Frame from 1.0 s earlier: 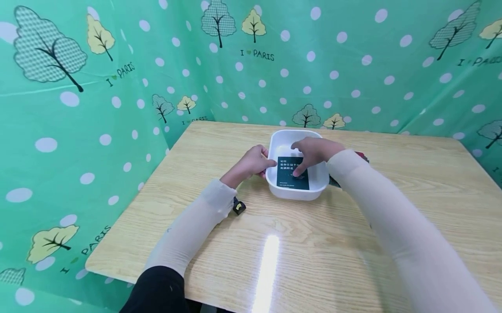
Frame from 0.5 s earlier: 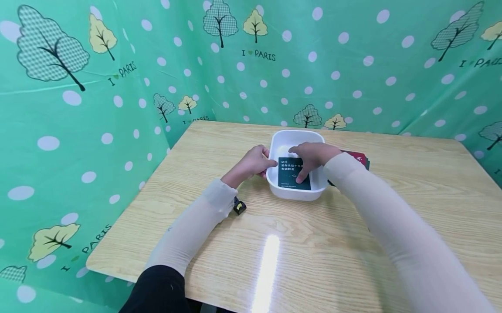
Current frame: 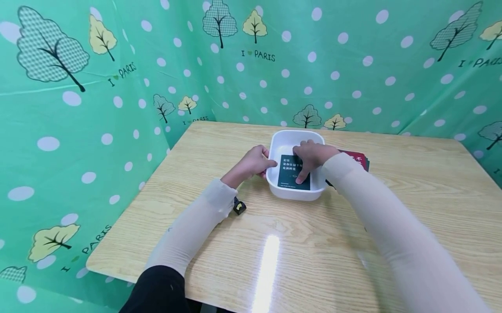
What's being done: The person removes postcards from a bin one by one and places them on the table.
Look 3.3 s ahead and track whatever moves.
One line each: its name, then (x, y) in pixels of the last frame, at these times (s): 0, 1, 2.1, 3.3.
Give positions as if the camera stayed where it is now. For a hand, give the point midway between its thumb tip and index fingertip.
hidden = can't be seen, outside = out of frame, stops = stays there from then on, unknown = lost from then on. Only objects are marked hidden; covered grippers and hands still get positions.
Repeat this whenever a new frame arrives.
dark green postcard with white text: (294, 172) (297, 163) (331, 130) (354, 160)
right hand: (292, 168) (296, 149) (333, 105) (352, 144)

